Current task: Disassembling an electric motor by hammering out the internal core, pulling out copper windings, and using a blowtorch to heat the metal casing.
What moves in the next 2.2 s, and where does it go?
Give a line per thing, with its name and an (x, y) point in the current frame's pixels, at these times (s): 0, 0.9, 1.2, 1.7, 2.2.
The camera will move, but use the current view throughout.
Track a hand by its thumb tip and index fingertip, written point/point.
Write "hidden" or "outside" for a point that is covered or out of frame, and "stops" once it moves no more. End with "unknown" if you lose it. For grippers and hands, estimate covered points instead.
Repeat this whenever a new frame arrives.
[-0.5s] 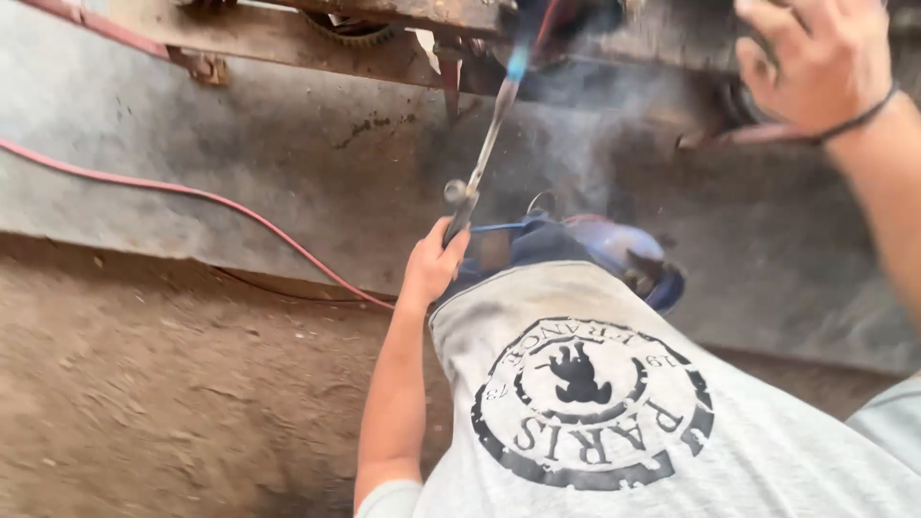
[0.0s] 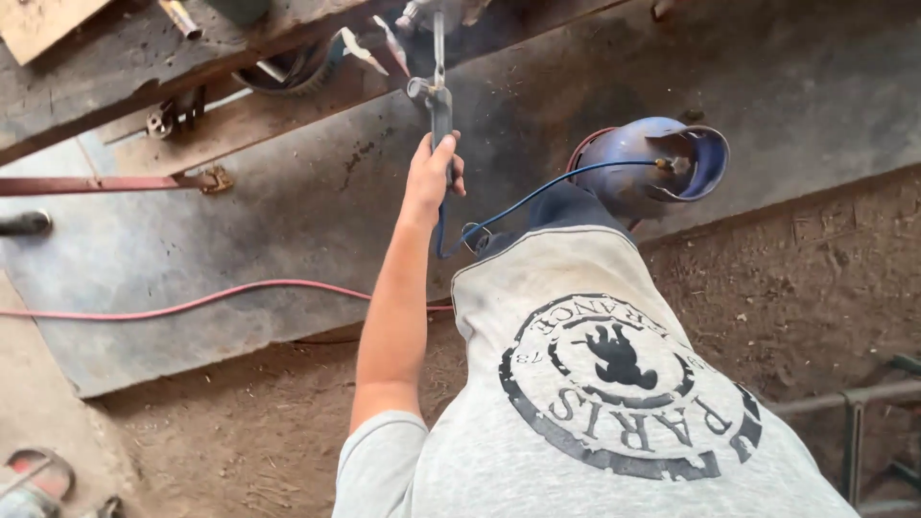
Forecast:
gas blowtorch with black handle: (439, 98) (502, 78) (488, 76) (496, 73) (485, 71)
left hand: (448, 137)/(458, 137) (526, 133)/(512, 97) (510, 127)/(497, 89) (513, 131)/(505, 89) (506, 119)/(505, 91)
right hand: (624, 313)/(634, 308) (721, 247)/(723, 241) (719, 265)/(723, 263) (688, 285)/(694, 283) (683, 279)/(692, 278)

